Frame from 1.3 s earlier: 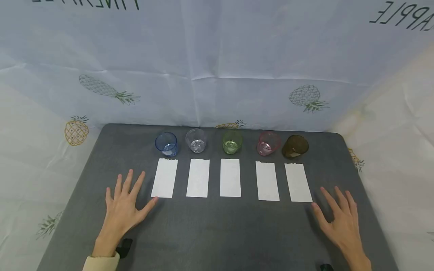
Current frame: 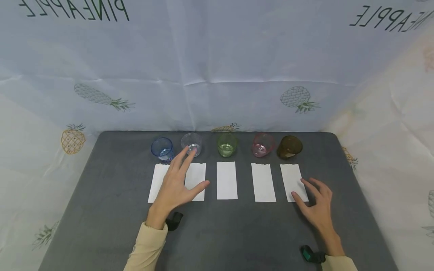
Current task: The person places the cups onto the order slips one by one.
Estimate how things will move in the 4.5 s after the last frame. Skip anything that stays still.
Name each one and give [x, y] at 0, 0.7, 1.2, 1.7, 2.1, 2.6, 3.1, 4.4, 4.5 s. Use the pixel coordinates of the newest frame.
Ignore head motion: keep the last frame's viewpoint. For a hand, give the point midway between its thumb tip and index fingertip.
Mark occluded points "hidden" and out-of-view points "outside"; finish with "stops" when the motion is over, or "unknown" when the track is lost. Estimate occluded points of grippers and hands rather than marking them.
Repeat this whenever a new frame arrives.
amber glass cup: [290, 148] [290, 148] [290, 148] [290, 148] [290, 148] [290, 148] [291, 145] [297, 141] [297, 141]
left hand: [200, 167] [245, 152] [271, 146] [285, 142] [294, 144] [295, 146] [294, 145] [302, 141] [302, 141]

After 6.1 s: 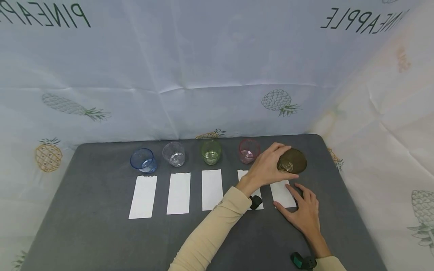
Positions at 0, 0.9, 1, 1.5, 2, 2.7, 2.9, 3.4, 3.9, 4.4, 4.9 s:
amber glass cup: [292, 162] [291, 172] [290, 173] [289, 178] stops
left hand: [297, 163] [296, 173] [295, 174] [293, 180] [292, 182] [292, 182] [293, 182] [292, 182] [292, 182] [293, 181] [291, 177]

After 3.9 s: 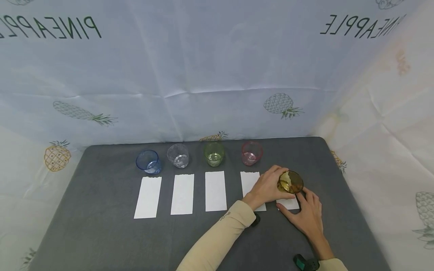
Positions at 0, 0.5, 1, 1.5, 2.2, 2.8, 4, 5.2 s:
left hand: [294, 184] [295, 183] [293, 179] [281, 168] [261, 154] [255, 152] [254, 152] [260, 156]
right hand: [288, 200] [288, 200] [292, 202] [299, 200] [276, 197] [255, 204] stops

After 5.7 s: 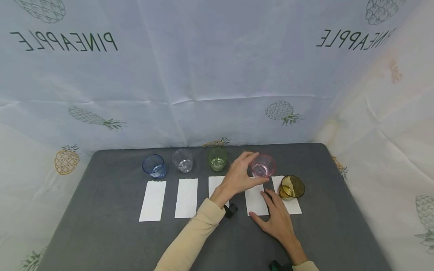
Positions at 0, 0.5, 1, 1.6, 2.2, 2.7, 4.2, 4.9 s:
pink glass cup: [262, 166] [264, 174] [261, 179] [259, 184] stops
left hand: [265, 167] [266, 175] [264, 180] [261, 185] stops

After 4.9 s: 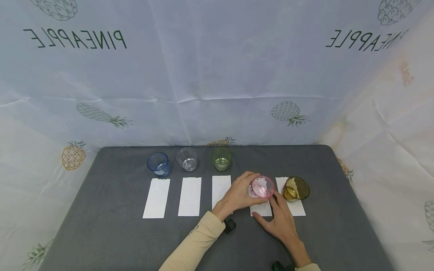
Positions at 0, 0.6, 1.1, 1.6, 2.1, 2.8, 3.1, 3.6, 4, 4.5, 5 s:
right hand: [261, 205] [262, 204] [264, 205] [266, 207] [265, 203] [228, 201] stops

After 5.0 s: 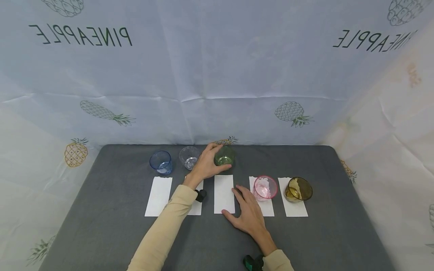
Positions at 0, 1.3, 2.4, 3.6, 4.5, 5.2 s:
green glass cup: [225, 157] [226, 170] [224, 187] stops
left hand: [227, 156] [228, 171] [227, 189] [226, 189] [226, 187] [224, 184]

